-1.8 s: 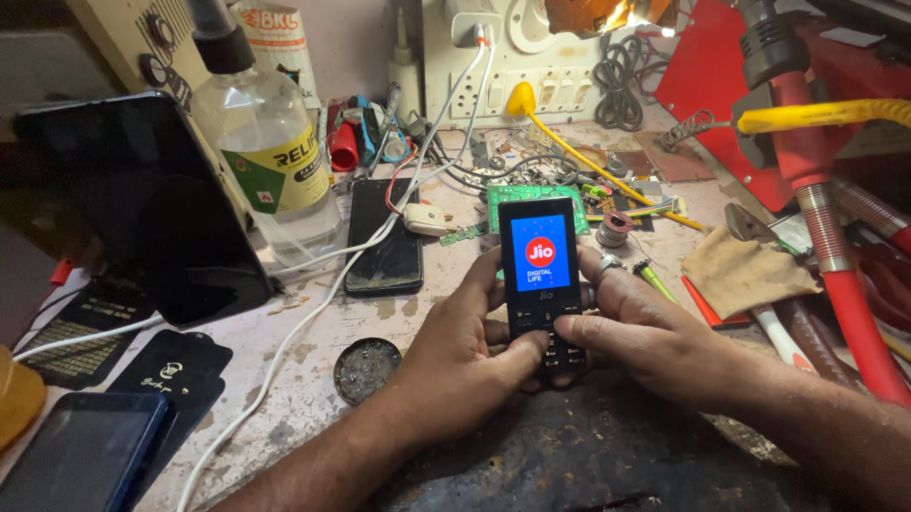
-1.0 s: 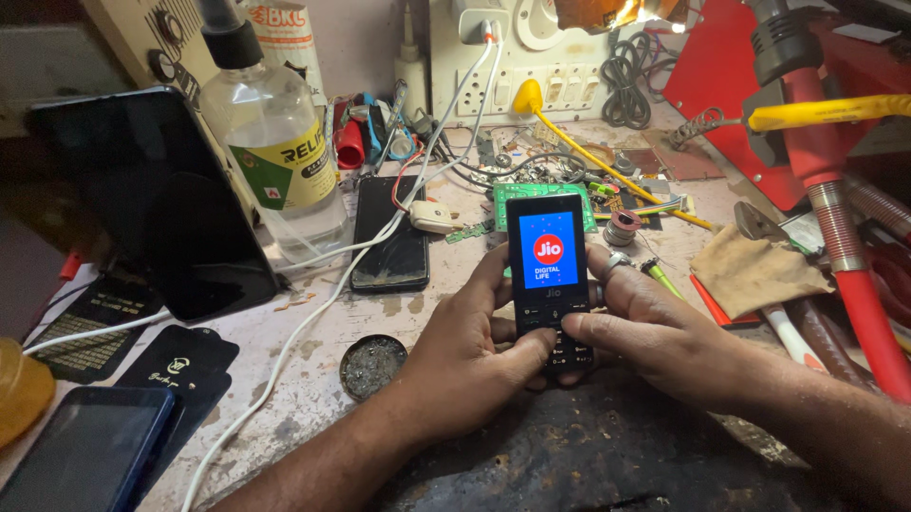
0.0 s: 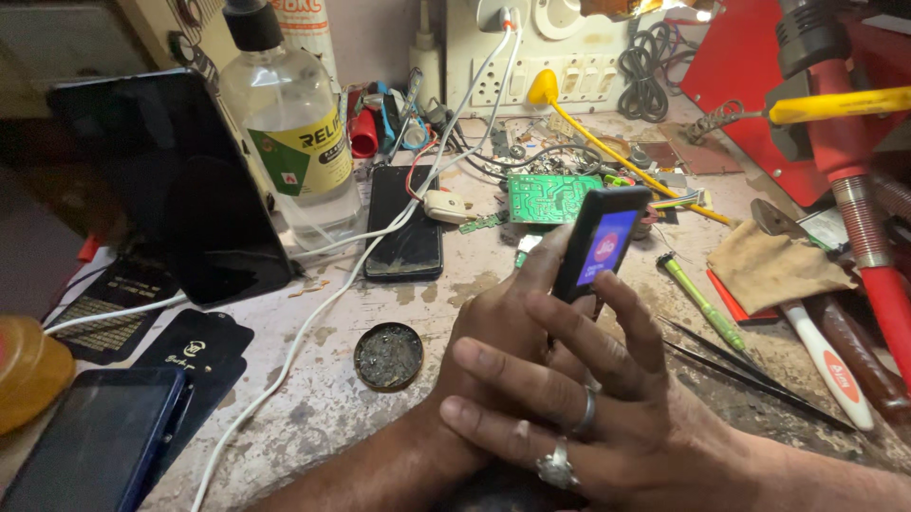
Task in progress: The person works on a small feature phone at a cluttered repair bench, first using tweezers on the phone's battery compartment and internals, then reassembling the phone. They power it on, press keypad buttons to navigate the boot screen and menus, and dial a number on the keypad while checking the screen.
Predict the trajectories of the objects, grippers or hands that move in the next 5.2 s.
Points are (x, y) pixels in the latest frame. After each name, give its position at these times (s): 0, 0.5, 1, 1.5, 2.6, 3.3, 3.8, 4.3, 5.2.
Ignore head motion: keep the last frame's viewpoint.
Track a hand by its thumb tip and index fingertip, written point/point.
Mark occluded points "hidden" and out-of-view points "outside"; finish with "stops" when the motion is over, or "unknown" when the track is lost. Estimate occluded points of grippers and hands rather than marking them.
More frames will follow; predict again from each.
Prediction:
black Jio keypad phone: (595, 256) (562, 255) (558, 254) (555, 252) (554, 267) (554, 270) (516, 240) (521, 244) (514, 240)
left hand: (598, 308)/(577, 216) (564, 280)/(540, 221) (545, 278)/(542, 225) (532, 265)/(538, 214) (541, 258)/(520, 208) (541, 267)/(501, 216) (502, 241)/(467, 188) stops
right hand: (509, 417)/(441, 411) (584, 329)/(599, 318) (601, 253)/(558, 236) (589, 316)/(553, 247) (591, 292)/(557, 231) (592, 300)/(602, 287) (607, 321)/(603, 317) (634, 284)/(634, 286) (584, 311)/(579, 292)

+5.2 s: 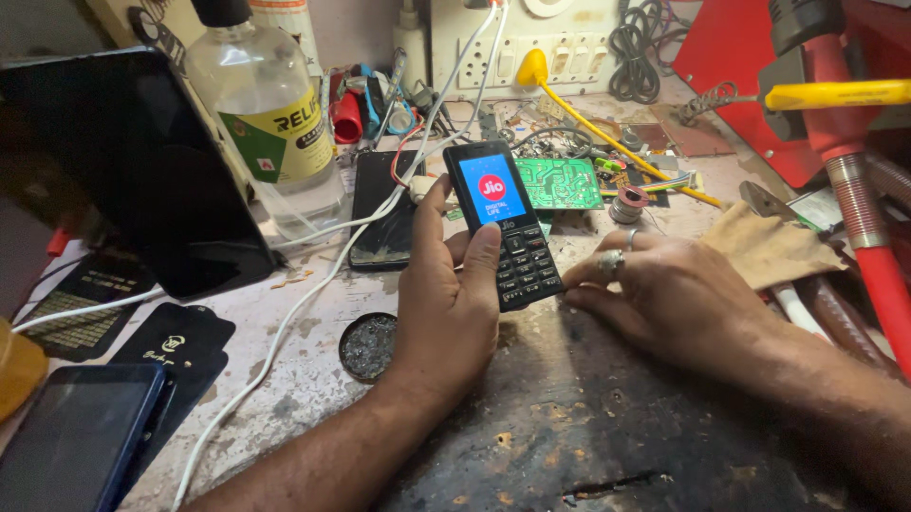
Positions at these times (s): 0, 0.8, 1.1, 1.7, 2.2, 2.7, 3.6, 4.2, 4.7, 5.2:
black Jio keypad phone: (504, 226) (505, 227) (515, 230) (570, 199) (576, 263) (566, 235) (576, 230) stops
left hand: (492, 231)/(455, 178) (491, 235)/(454, 183) (501, 238)/(460, 181) (569, 307)/(573, 251) (551, 275)/(519, 219) (545, 252)/(536, 210) (553, 293)/(536, 193) (554, 291)/(534, 186) (555, 292)/(533, 192) (558, 305)/(531, 194)
right hand: (576, 297)/(570, 278) (609, 250)/(603, 240) (619, 223)/(616, 230) (427, 309)/(434, 288) (488, 175)/(485, 138) (603, 269)/(574, 212) (596, 292)/(561, 215) (609, 280)/(565, 219) stops

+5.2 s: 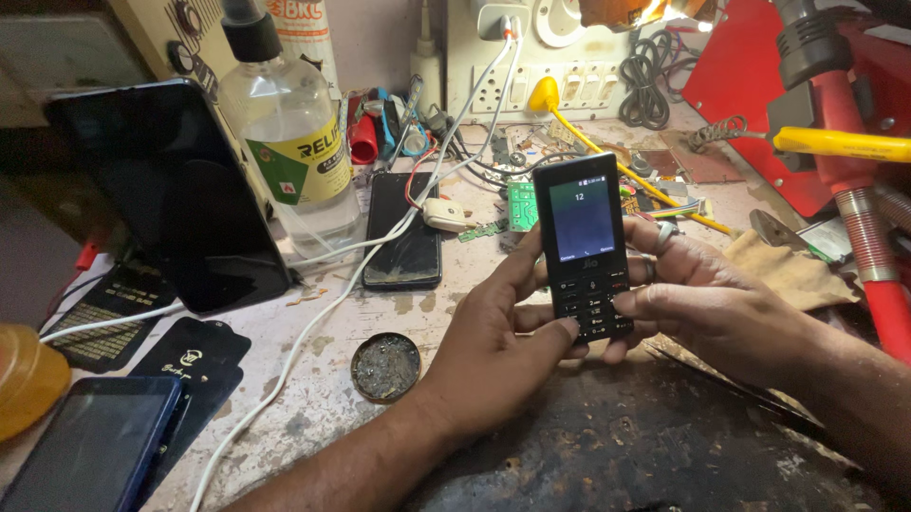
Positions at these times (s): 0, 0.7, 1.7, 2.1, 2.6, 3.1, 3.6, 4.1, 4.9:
left hand: (567, 327)/(541, 216) (568, 328)/(543, 211) (562, 332)/(543, 220) (578, 345)/(550, 209) (574, 348)/(552, 216) (576, 347)/(543, 228) (572, 345)/(551, 223) (572, 345)/(558, 220) (569, 306)/(567, 236)
right hand: (622, 301)/(570, 239) (612, 321)/(576, 233) (610, 330)/(577, 226) (614, 329)/(570, 237) (624, 331)/(572, 229) (613, 344)/(575, 232) (620, 336)/(573, 240) (624, 296)/(571, 238) (623, 299)/(573, 246)

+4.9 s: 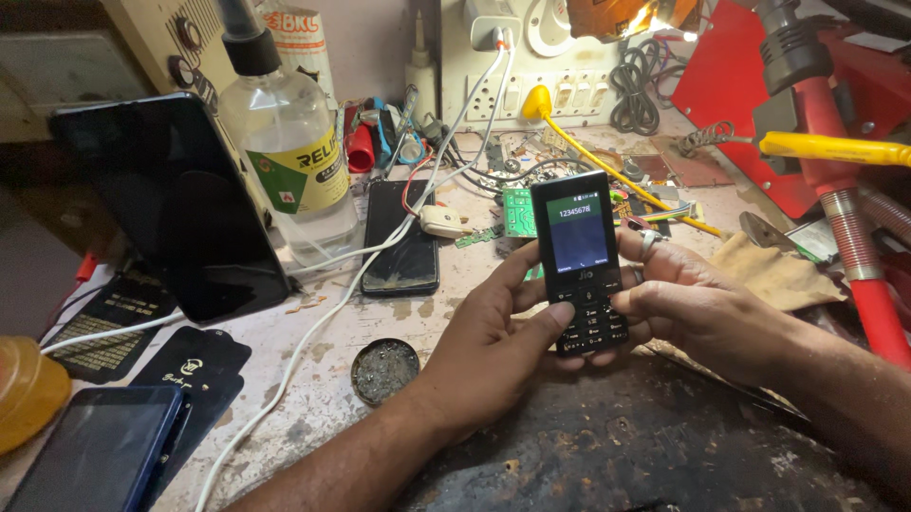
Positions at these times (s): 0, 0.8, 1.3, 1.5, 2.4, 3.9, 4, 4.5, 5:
left hand: (565, 309)/(562, 240) (563, 319)/(561, 238) (565, 322)/(556, 240) (567, 322)/(558, 240) (573, 326)/(558, 237) stops

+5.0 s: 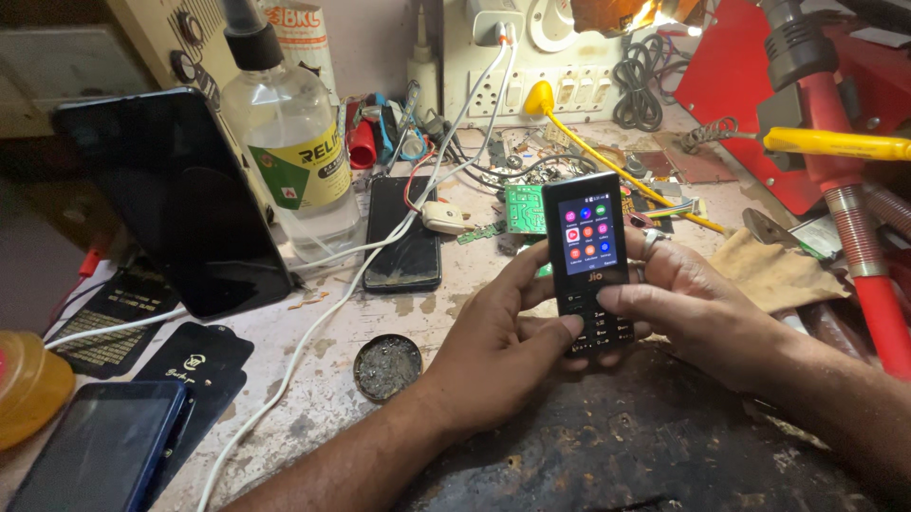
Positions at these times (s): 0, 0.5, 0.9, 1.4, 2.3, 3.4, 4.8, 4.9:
right hand: (606, 297)/(565, 247) (606, 293)/(569, 260) (610, 295)/(570, 256) (611, 300)/(563, 257) (601, 304)/(558, 259) (597, 302)/(572, 269) (623, 288)/(570, 246) (622, 288)/(570, 247)

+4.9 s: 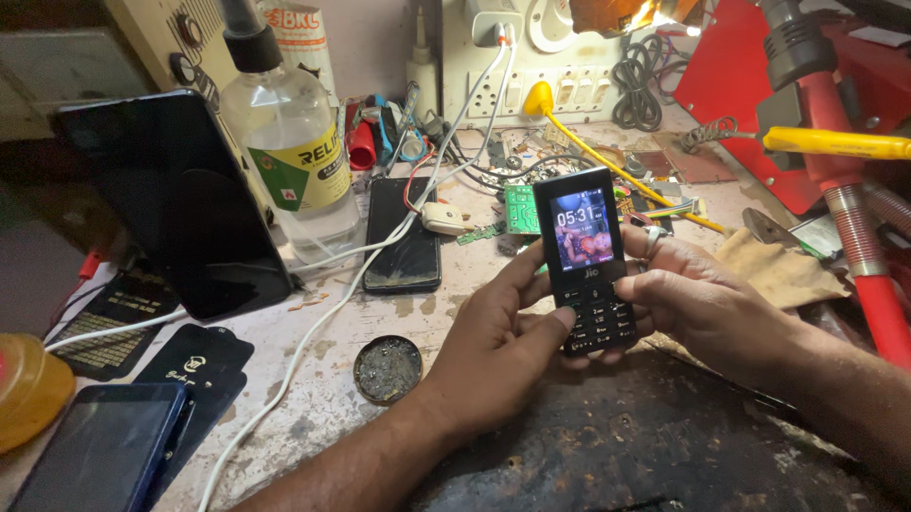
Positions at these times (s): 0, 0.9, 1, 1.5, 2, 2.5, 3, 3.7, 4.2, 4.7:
right hand: (623, 289)/(570, 248) (618, 301)/(563, 245) (622, 304)/(568, 251) (620, 305)/(568, 253) stops

